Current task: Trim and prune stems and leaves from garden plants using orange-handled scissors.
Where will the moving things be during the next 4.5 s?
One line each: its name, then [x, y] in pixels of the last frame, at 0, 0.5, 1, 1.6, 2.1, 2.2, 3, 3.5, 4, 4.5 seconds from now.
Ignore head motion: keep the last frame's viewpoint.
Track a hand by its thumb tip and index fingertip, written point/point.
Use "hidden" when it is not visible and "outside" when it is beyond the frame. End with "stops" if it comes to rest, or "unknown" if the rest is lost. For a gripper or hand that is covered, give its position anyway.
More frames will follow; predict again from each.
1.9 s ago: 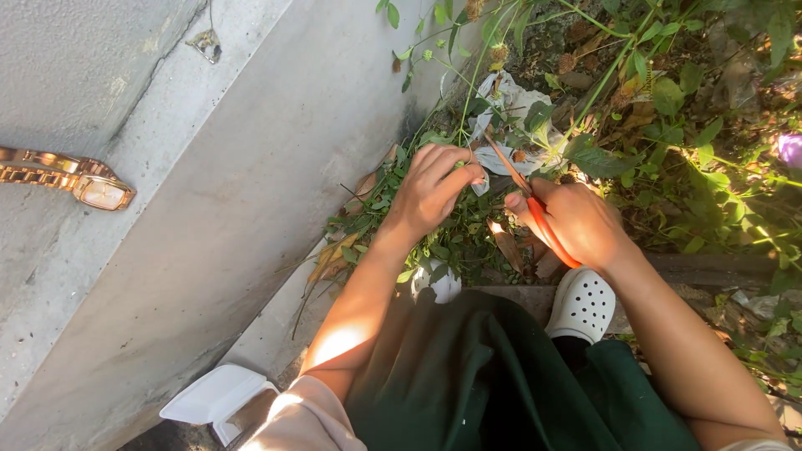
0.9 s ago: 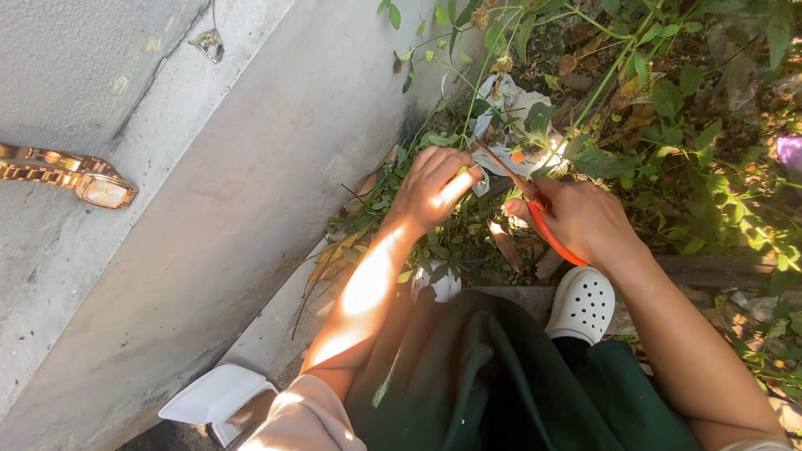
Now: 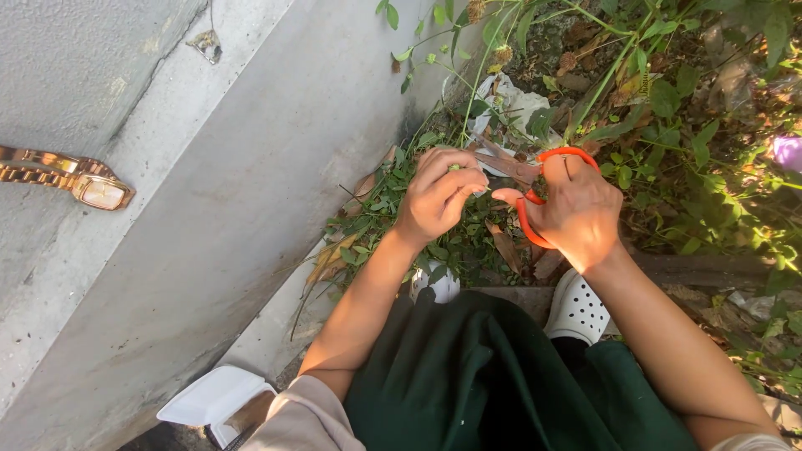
orange-handled scissors: [533, 178] [539, 173] [534, 172] [536, 168] [530, 175] [530, 177] [498, 200] [499, 198] [499, 200] [509, 195]
left hand: [480, 184]/[478, 179] [481, 181]/[478, 175] [488, 184]/[487, 178] [493, 190]/[491, 186] [479, 179]/[476, 177] [458, 163]/[456, 161] [413, 150]/[417, 149] [427, 157]/[431, 159] [420, 147]/[408, 112] [423, 151]/[433, 152]
right hand: [499, 198]/[546, 171] [506, 188]/[561, 166] [503, 184]/[551, 162] [508, 181]/[553, 163] [501, 189]/[550, 185] [502, 188]/[545, 186] [509, 163]/[500, 241] [512, 160]/[513, 235] [513, 169]/[513, 231] [495, 189]/[510, 211]

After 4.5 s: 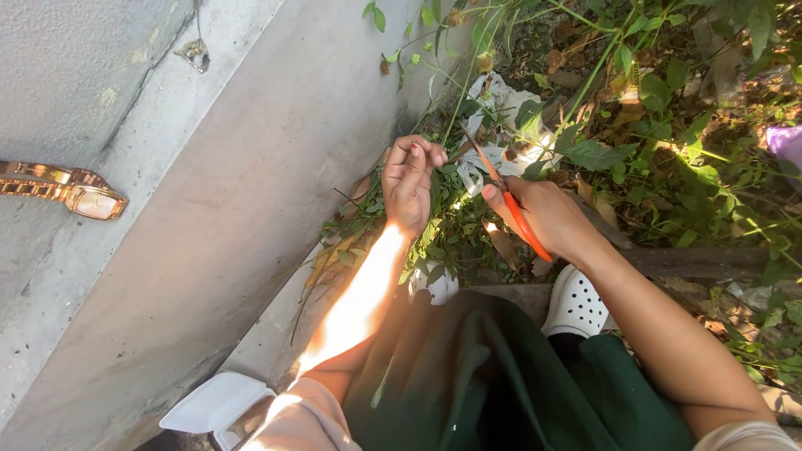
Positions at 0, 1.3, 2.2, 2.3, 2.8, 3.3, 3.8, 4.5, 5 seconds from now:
orange-handled scissors: [504, 192] [505, 202] [516, 194] [516, 194] [534, 179] stops
leafy flowering plant stem: [461, 94] [464, 94] [483, 106] [485, 106] [484, 99] [484, 110] [483, 112] [496, 118] [498, 120]
left hand: [416, 149]/[427, 150] [448, 158]/[444, 145] [453, 156]/[449, 132] [454, 156]/[457, 147] [440, 146]/[440, 141] [437, 156]/[439, 156] [442, 161]/[443, 161] [456, 171]/[455, 167] [463, 178]/[461, 173]
right hand: [489, 186]/[505, 207] [481, 210]/[520, 220] [498, 194]/[531, 212] [500, 193]/[530, 212] [515, 182]/[523, 203] [522, 182]/[539, 213] [519, 179]/[542, 215] [548, 157]/[522, 222] [555, 145]/[536, 209]

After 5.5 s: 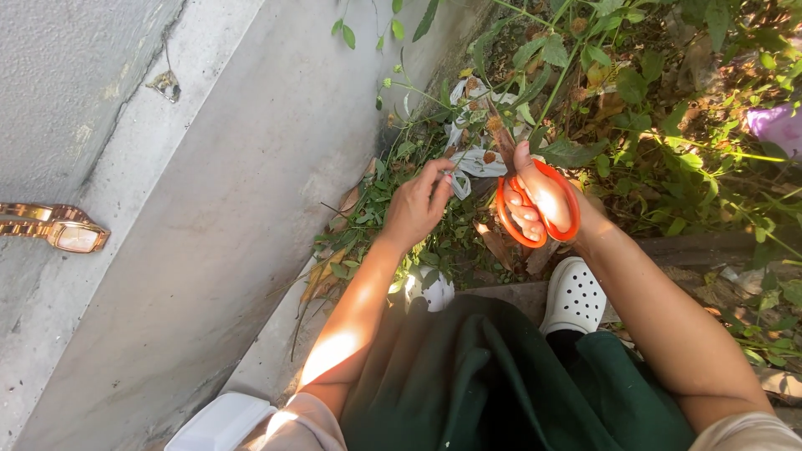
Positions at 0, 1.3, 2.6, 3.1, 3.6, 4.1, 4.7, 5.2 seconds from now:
orange-handled scissors: [515, 174] [520, 181] [527, 174] [533, 165] [536, 158] [523, 169] [508, 173] [511, 178]
left hand: [449, 177]/[448, 165] [439, 154]/[445, 163] [444, 158]/[450, 167] [439, 155]/[444, 166] [443, 160]/[448, 173] [437, 152]/[443, 162] [460, 176]/[461, 179] [450, 162]/[439, 142]
right hand: [524, 143]/[522, 203] [497, 187]/[532, 196] [500, 183]/[546, 187] [503, 181]/[550, 159] [501, 163]/[551, 155] [497, 184]/[536, 185] [490, 167]/[519, 194] [490, 182]/[522, 194]

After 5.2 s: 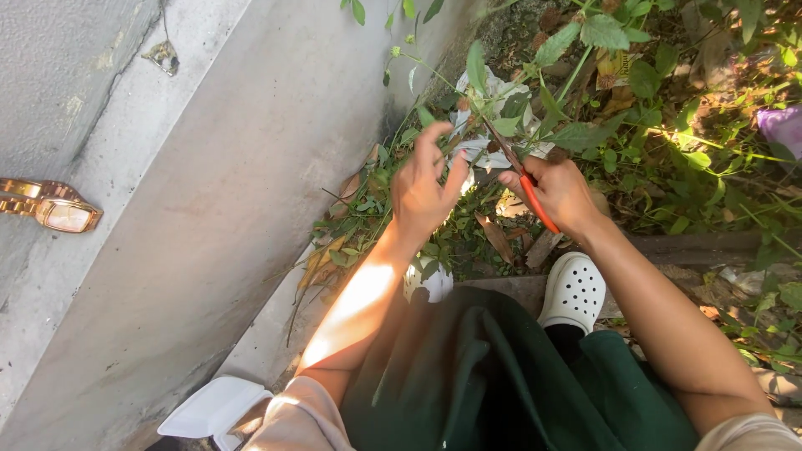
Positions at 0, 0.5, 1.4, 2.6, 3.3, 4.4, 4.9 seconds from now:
orange-handled scissors: [523, 174] [523, 177] [504, 200] [503, 190] [489, 191] [508, 214] [495, 210]
leafy flowering plant stem: [479, 103] [478, 108] [466, 105] [464, 103] [464, 102] [458, 103] [455, 105]
left hand: [463, 155]/[453, 134] [464, 159]/[462, 151] [436, 150]/[419, 116] [434, 152]/[414, 126] [440, 152]/[429, 139] stops
right hand: [501, 177]/[533, 191] [500, 182]/[534, 188] [482, 208]/[518, 211] [485, 195]/[520, 215] [494, 177]/[496, 230] [487, 223]/[528, 231] [472, 224]/[512, 221]

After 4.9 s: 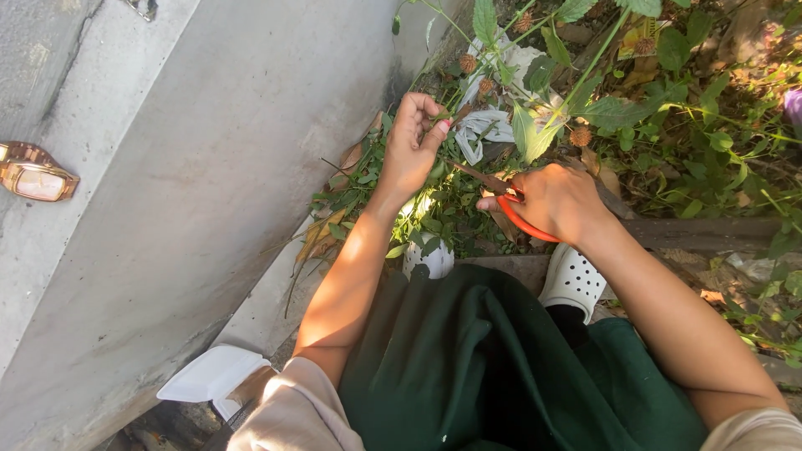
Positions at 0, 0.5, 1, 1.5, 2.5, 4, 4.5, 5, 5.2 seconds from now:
orange-handled scissors: [508, 192] [506, 190] [506, 187] [507, 190] [528, 176] [516, 179] stops
left hand: [446, 123]/[435, 113] [444, 122]/[433, 112] [452, 128]/[442, 116] [447, 123]/[436, 112] [444, 124]/[441, 105] [442, 123]/[450, 112] [443, 130]/[452, 116] [449, 134]/[452, 130] [446, 130]/[449, 131]
right hand: [483, 206]/[524, 204] [479, 205]/[524, 205] [480, 204]/[527, 196] [479, 206]/[521, 200] [527, 181]/[538, 224] [500, 184]/[531, 202] [499, 179]/[525, 200] [487, 189]/[525, 203] [491, 186]/[508, 203]

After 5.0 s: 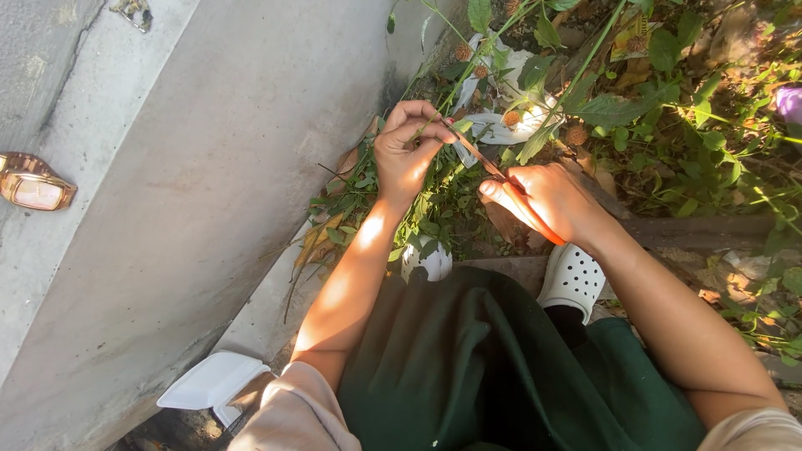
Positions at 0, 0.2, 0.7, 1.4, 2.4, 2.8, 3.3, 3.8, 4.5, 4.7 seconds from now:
orange-handled scissors: [509, 182] [510, 179] [603, 139] [633, 122] [642, 156] [580, 177] [564, 160] [567, 153] [564, 161] [557, 171]
leafy flowering plant stem: [466, 70] [464, 70] [456, 60] [452, 39] [523, 78] [514, 80] [516, 87] stops
left hand: [447, 137]/[450, 133] [444, 133]/[447, 134] [441, 118]/[427, 86] [465, 119]/[460, 97] [501, 107]/[505, 94] [498, 106]/[497, 83] [502, 113]/[503, 89] [502, 114]/[504, 89] [506, 111]/[502, 93] [509, 108]/[508, 83]
right hand: [485, 190]/[523, 204] [490, 188]/[506, 204] [569, 134]/[573, 153] [606, 108]/[601, 139] [619, 147]/[615, 186] [543, 188]/[589, 180] [531, 167]/[587, 168] [531, 159]/[591, 161] [528, 167]/[584, 173] [531, 173]/[572, 194]

